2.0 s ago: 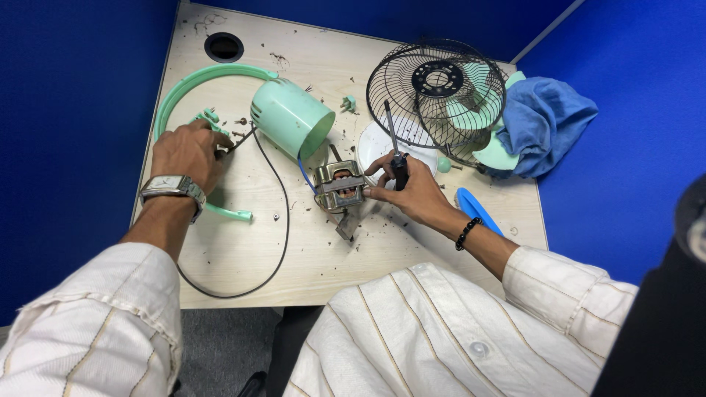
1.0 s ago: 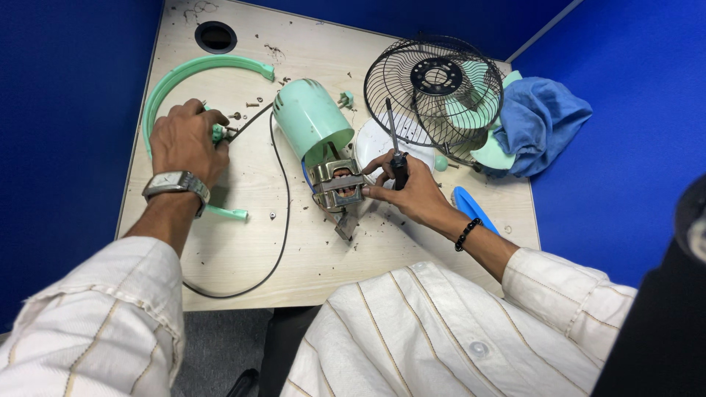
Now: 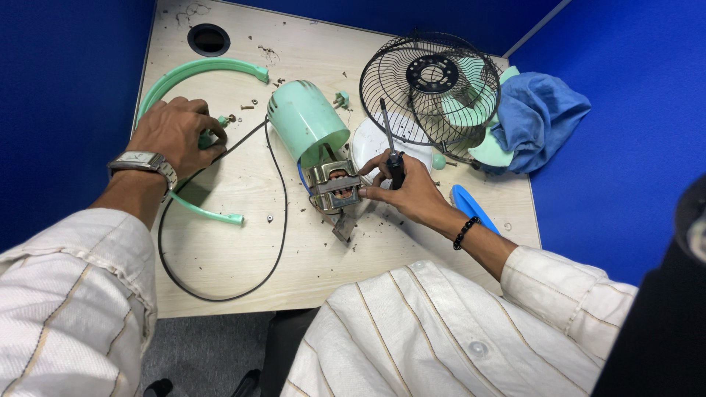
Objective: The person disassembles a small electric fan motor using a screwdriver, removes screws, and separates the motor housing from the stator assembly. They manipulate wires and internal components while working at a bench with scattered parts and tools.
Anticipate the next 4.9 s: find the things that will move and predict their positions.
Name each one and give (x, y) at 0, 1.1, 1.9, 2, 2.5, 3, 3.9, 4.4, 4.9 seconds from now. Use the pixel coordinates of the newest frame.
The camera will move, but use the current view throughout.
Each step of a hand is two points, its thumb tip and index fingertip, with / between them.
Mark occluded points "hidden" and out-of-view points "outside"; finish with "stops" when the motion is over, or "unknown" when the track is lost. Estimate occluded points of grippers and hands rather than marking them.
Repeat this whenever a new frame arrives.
black-handled screwdriver: (392, 151) (392, 151) (396, 143) (397, 143) (396, 143) (395, 146) (401, 144) (406, 201) (403, 199)
left hand: (219, 154)/(212, 137) (214, 144)/(198, 134) (354, 157)/(349, 155) (355, 160)/(348, 153) (349, 184)/(343, 164) (356, 191)/(342, 157) (350, 175)/(332, 156) (351, 166)/(329, 146) (351, 166)/(331, 151)
right hand: (360, 194)/(370, 177) (362, 198)/(366, 178) (363, 185)/(368, 170) (363, 185)/(368, 168) (363, 185)/(369, 170) (364, 187)/(370, 173) (372, 182)/(394, 173) (412, 219)/(411, 200) (407, 215)/(405, 195)

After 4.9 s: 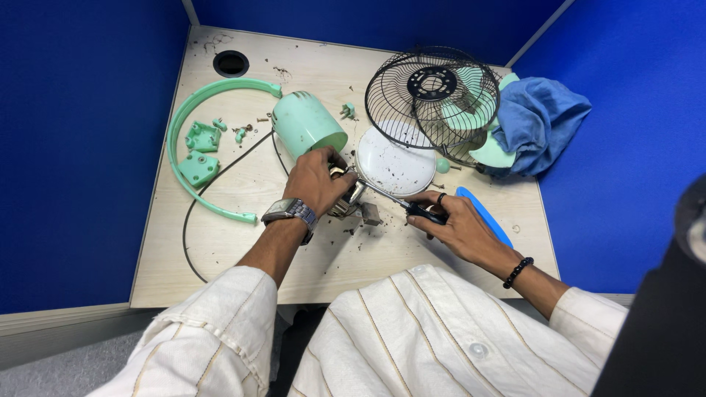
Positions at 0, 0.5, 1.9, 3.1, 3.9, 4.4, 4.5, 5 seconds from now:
right hand: (409, 220)/(407, 201) (410, 222)/(406, 203) (405, 225)/(405, 207) (408, 224)/(410, 215) (412, 214)/(413, 220) (413, 212)/(414, 221) stops

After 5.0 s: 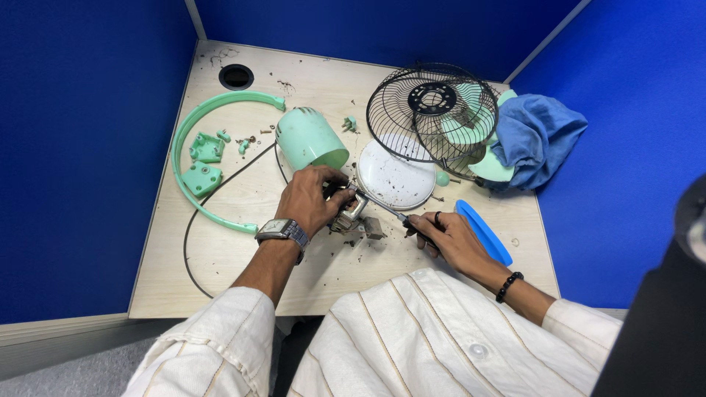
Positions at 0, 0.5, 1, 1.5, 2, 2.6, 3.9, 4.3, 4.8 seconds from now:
black-handled screwdriver: (403, 219) (403, 219) (405, 218) (405, 219) (404, 217) (403, 217) (421, 214) (422, 208) (404, 198)
metal fan motor: (346, 208) (346, 209) (346, 209) (344, 209) (342, 209) (341, 210) (343, 205) (341, 201) (328, 200)
left hand: (352, 195)/(342, 184) (351, 196)/(341, 184) (352, 197)/(341, 184) (352, 197)/(341, 183) (349, 200)/(339, 184) (349, 202)/(341, 184) (366, 230)/(331, 179) (339, 238)/(339, 173) (322, 232)/(316, 174)
right hand: (411, 221)/(412, 236) (409, 221)/(414, 240) (411, 222)/(412, 235) (410, 221)/(407, 238) (411, 228)/(417, 230) (410, 218)/(408, 229) (425, 213)/(417, 227) (424, 213)/(417, 222) (399, 207)/(400, 215)

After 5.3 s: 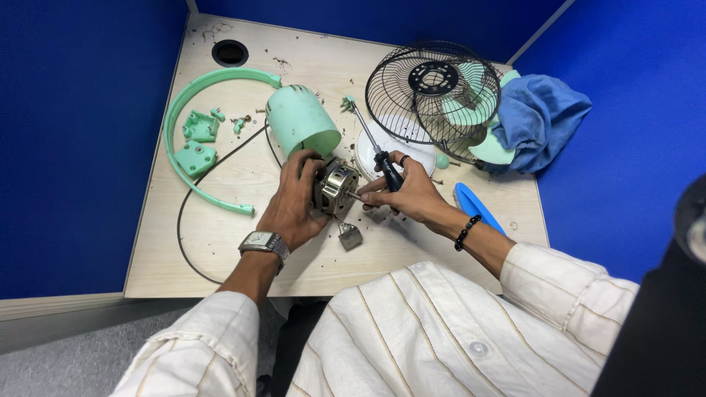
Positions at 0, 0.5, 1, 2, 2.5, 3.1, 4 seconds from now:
black-handled screwdriver: (377, 151) (380, 158) (383, 164) (394, 169) stops
small mint green wing knob: (238, 125) (238, 125) (238, 125) (219, 138) (208, 158) stops
left hand: (328, 221)/(322, 164) (331, 222)/(328, 181) (228, 176)/(213, 160) (224, 156)/(218, 126) (220, 174)/(197, 139) (215, 151)/(221, 119) (219, 128)/(211, 123)
right hand: (367, 200)/(378, 170) (371, 198)/(381, 175) (375, 204)/(385, 186) (381, 208)/(392, 188) (380, 207)/(392, 190) (381, 208)/(393, 191) (379, 203)/(392, 185)

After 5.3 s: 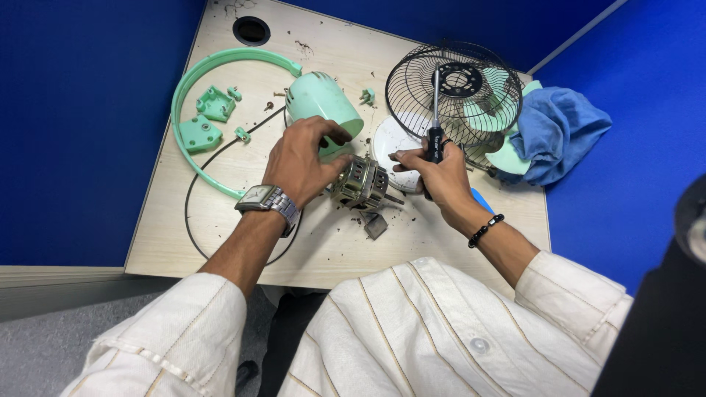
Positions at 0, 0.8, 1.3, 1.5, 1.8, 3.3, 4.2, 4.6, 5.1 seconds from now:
black-handled screwdriver: (435, 128) (390, 135) (408, 120) (415, 132) (423, 134) (406, 120) (422, 136) (430, 135) (429, 131)
metal fan motor: (361, 184) (364, 175) (362, 176) (364, 175) (371, 178) (370, 178) (366, 185) (373, 184) (377, 179)
left hand: (355, 164)/(347, 143) (372, 209)/(352, 157) (375, 204)/(352, 156) (376, 201)/(355, 156) (382, 203)/(361, 158) (375, 207)/(361, 158) (314, 230)/(293, 195) (303, 257)/(293, 215) (298, 226)/(290, 211)
right hand: (404, 156)/(421, 153) (382, 161)/(396, 160) (380, 162)/(400, 157) (380, 158)/(401, 154) (385, 164)/(404, 162) (393, 171)/(409, 159) (383, 170)/(408, 162) (392, 166)/(415, 160) (398, 158)/(416, 157)

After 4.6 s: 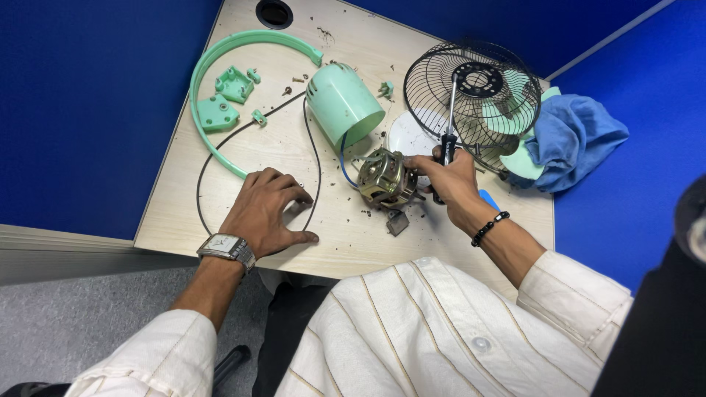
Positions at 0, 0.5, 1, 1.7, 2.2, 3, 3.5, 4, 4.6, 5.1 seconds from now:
black-handled screwdriver: (449, 135) (448, 130) (443, 134) (439, 135) (441, 133) (442, 134) (443, 137) (445, 140) (459, 188) (457, 188)
left hand: (313, 247)/(305, 204) (310, 215)/(302, 200) (302, 196)/(297, 187) (384, 153)/(388, 145) (386, 154)/(393, 137) (384, 153)/(377, 149) (390, 158)/(376, 149) (403, 178)/(378, 156) (399, 179)/(373, 151) (397, 181)/(369, 151)
right hand: (408, 163)/(432, 159) (414, 156)/(432, 156) (406, 166)/(427, 164) (403, 169)/(417, 170) (404, 169)/(416, 168) (404, 169)/(416, 170) (410, 173)/(424, 167) (409, 172)/(425, 166) (466, 205)/(469, 184) (463, 206)/(467, 190)

